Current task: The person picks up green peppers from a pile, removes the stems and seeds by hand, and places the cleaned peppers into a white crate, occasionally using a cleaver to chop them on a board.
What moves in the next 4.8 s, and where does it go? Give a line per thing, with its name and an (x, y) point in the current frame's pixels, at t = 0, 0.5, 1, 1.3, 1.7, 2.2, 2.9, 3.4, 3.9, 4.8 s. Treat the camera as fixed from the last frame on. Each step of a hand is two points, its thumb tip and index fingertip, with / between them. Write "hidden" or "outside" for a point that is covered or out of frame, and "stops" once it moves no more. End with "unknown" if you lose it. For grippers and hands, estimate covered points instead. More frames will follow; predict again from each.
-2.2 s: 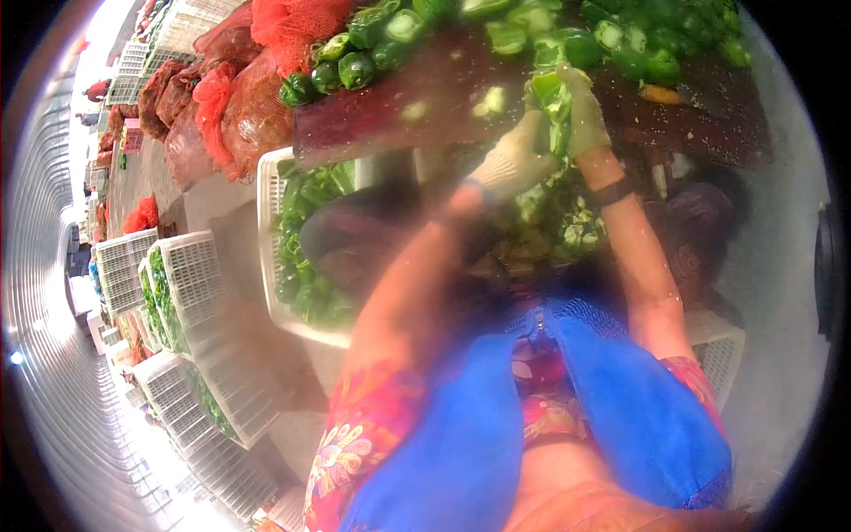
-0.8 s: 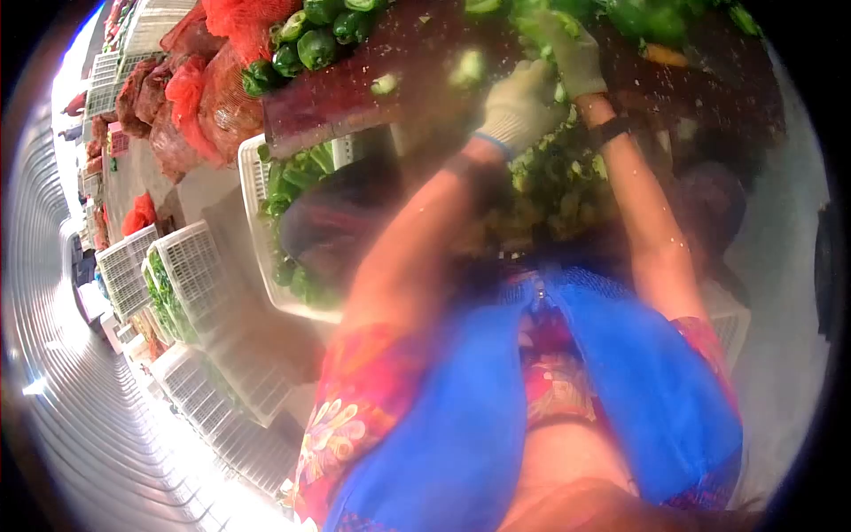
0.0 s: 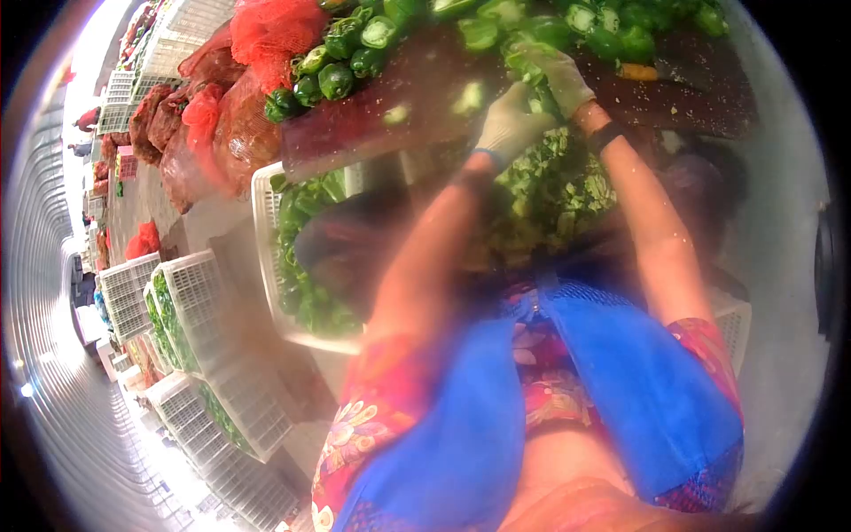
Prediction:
split green pepper: (529, 69) (490, 65) (483, 70) (478, 40) (477, 32) (477, 32) (511, 47) (242, 147) hidden hidden
green bell pepper: (548, 33) (548, 33) (548, 33) (548, 33) (504, 72) (514, 54) (534, 44) (232, 151) hidden hidden
green bell pepper: hidden hidden hidden hidden hidden hidden hidden hidden (311, 93) (370, 69)
left hand: (550, 113)/(535, 94) (514, 91)/(504, 72) (494, 89)/(489, 75) (479, 84)/(451, 82) (501, 99)/(470, 62) (526, 70)/(501, 51) (518, 63)/(518, 57) (203, 190)/(215, 163) (262, 192)/(261, 184) (377, 89)/(364, 80)
right hand: (533, 64)/(515, 41) (490, 54)/(482, 38) (488, 53)/(470, 36) (465, 43)/(472, 38) (508, 38)/(500, 27) (526, 35)/(523, 25) (529, 27)/(552, 29) (259, 181)/(243, 158) (317, 138)/(310, 140) (370, 80)/(389, 47)

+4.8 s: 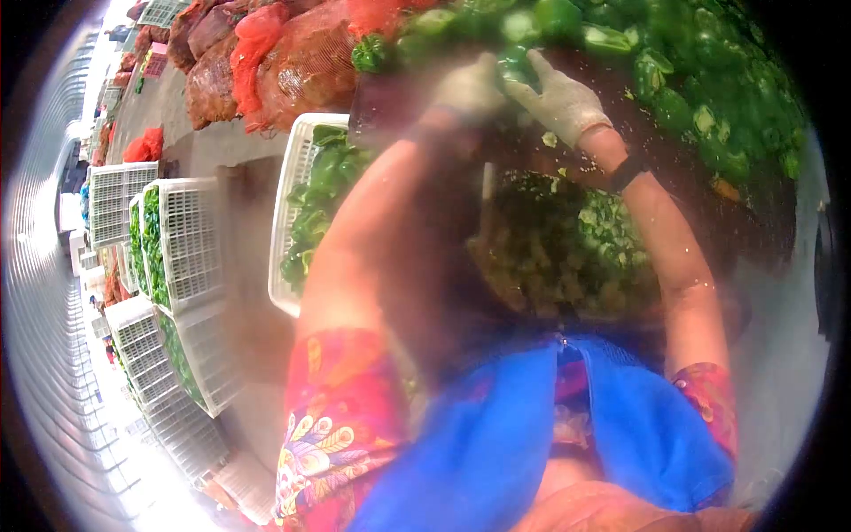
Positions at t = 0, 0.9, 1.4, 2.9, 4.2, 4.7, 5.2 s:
green bell pepper: (516, 69) (593, 106) (606, 116) (599, 102) (546, 85) (585, 104) (597, 106)
left hand: (502, 89)/(487, 72) (519, 100)/(532, 76) (602, 128)/(600, 109) (607, 128)/(581, 129) (530, 78)/(518, 71) (575, 209)/(587, 212) (592, 118)/(579, 127)
right hand: (512, 81)/(536, 55) (606, 91)/(586, 97) (616, 106)/(595, 104) (611, 55)/(609, 71) (542, 89)/(530, 75) (595, 96)/(591, 94) (607, 95)/(611, 81)

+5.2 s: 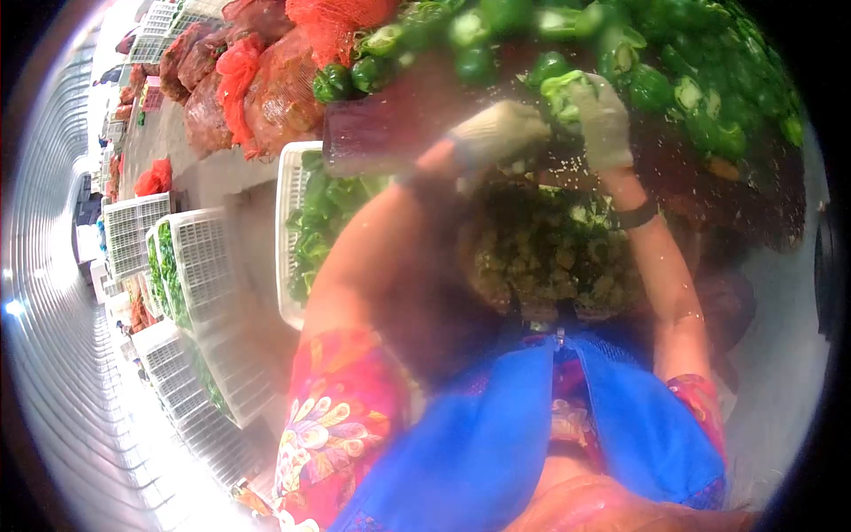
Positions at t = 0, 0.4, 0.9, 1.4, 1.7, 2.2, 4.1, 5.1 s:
green bell pepper: (565, 97) (579, 90) stops
green bell pepper: (475, 65) (469, 68) (461, 72) (453, 76) (453, 75) (459, 74) (540, 170) (526, 109)
left hand: (546, 117)/(539, 126) (494, 78)/(482, 45) (473, 82)/(449, 62) (468, 91)/(463, 63) (451, 88)/(441, 70) (458, 75)/(436, 61) (531, 146)/(529, 112) (508, 101)/(505, 70)
right hand: (566, 86)/(570, 69) (589, 67)/(605, 45) (514, 70)/(506, 68) (481, 69)/(469, 64) (476, 64)/(460, 55) (471, 69)/(475, 62) (538, 139)/(519, 120) (527, 68)/(526, 58)

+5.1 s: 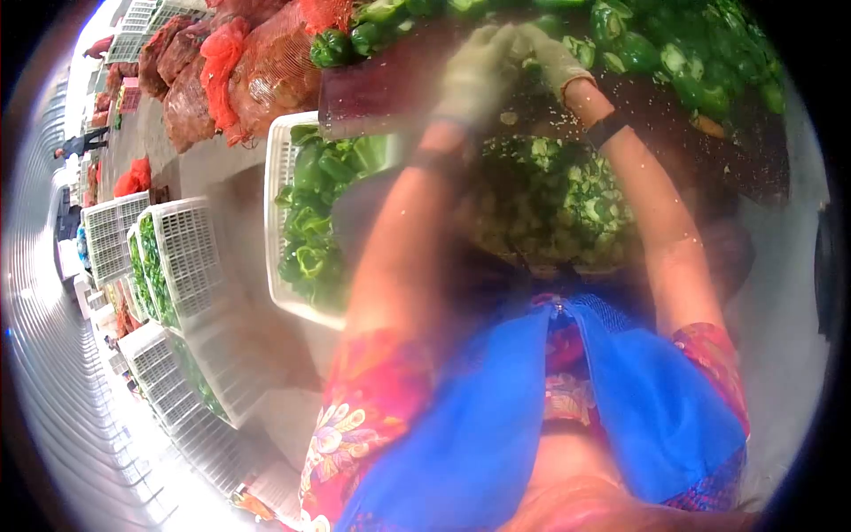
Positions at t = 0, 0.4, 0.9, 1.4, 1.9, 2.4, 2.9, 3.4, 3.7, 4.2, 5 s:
green bell pepper: (578, 51) (578, 51) (578, 51) (601, 60) (624, 71) (584, 55) (306, 82) hidden hidden hidden hidden
green bell pepper: (527, 66) (517, 59) (505, 51) (542, 49) (582, 52) (568, 35) (294, 90) hidden hidden hidden hidden
green bell pepper: hidden hidden hidden hidden hidden hidden hidden hidden hidden (420, 27) (472, 62)
left hand: (514, 53)/(511, 26) (509, 38)/(502, 11) (469, 14)/(484, 9) (505, 95)/(508, 75) (504, 37)/(491, 30) (580, 58)/(571, 36) (316, 115)/(316, 95) (357, 38)/(352, 32) outside (426, 15)/(407, 12) (464, 46)/(450, 32)
right hand: (525, 32)/(521, 25) (504, 20)/(492, 18) (501, 24)/(486, 19) (544, 29)/(529, 29) (637, 54)/(621, 52) (579, 29)/(574, 24) (306, 101)/(308, 110) (404, 93)/(400, 95) (492, 83)/(484, 83) (500, 30)/(499, 39) (470, 49)/(468, 43)

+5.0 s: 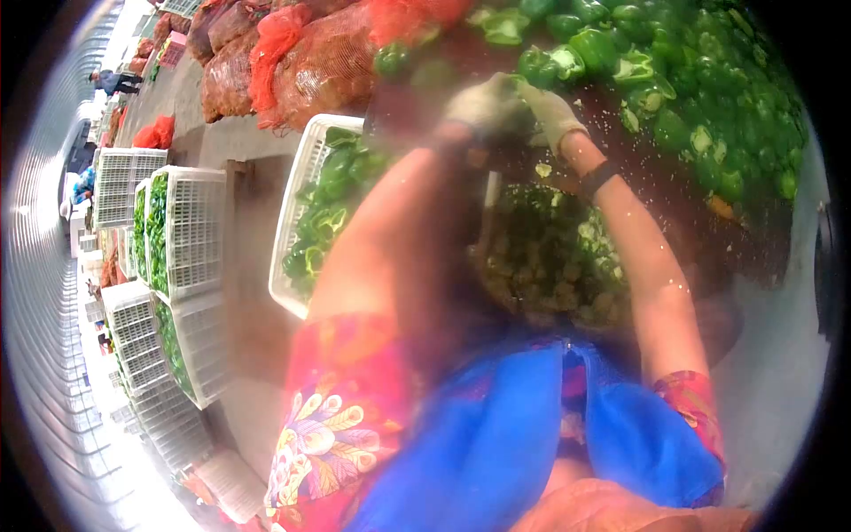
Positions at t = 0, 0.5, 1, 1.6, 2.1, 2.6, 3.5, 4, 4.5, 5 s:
green bell pepper: (521, 109) (523, 113) (565, 134) (560, 119) (597, 111) (630, 117) (627, 115) (621, 114) (651, 129) (624, 109)
left hand: (520, 94)/(508, 77) (530, 99)/(530, 93) (560, 143)/(559, 136) (557, 128)/(558, 123) (587, 148)/(592, 132) (545, 59)/(522, 41) (571, 63)/(567, 57) (574, 73)/(567, 61) (620, 132)/(618, 107) (613, 157)/(607, 147)
right hand: (521, 96)/(519, 90) (524, 102)/(516, 94) (550, 129)/(549, 110) (563, 109)/(554, 108) (614, 92)/(594, 78) (641, 118)/(624, 107) (640, 117)/(622, 107) (628, 119)/(611, 112) (647, 114)/(639, 101) (628, 113)/(632, 102)

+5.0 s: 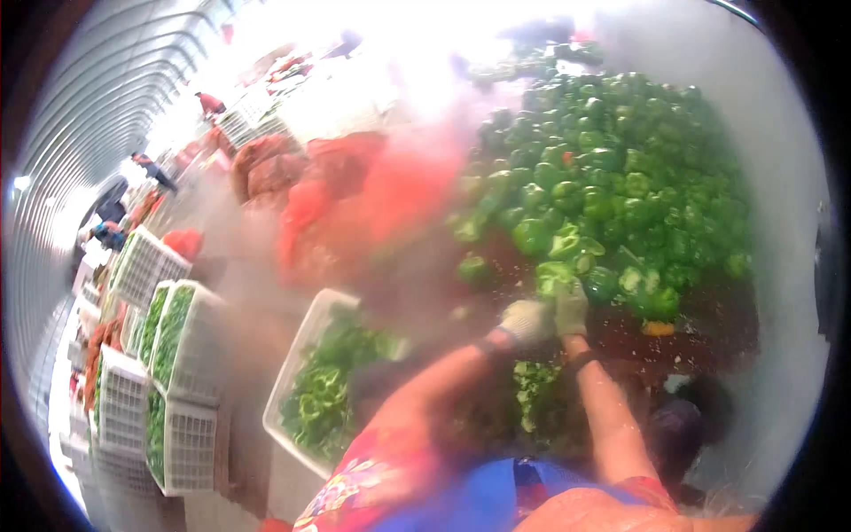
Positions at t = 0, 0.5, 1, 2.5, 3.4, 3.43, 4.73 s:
green bell pepper: (473, 271) (473, 271) (473, 271) (473, 271) (524, 282) (524, 282) hidden
left hand: (550, 321)/(545, 314) (519, 320)/(521, 315) (540, 304)/(532, 297) (410, 264)/(400, 241) (521, 300)/(512, 270) (523, 300)/(514, 268) (514, 298)/(520, 295)
right hand: (556, 281)/(562, 270) (548, 280)/(564, 270) (558, 291)/(561, 272) (476, 243)/(479, 247) (537, 275)/(519, 273) (537, 276)/(520, 273) (499, 279)/(505, 259)

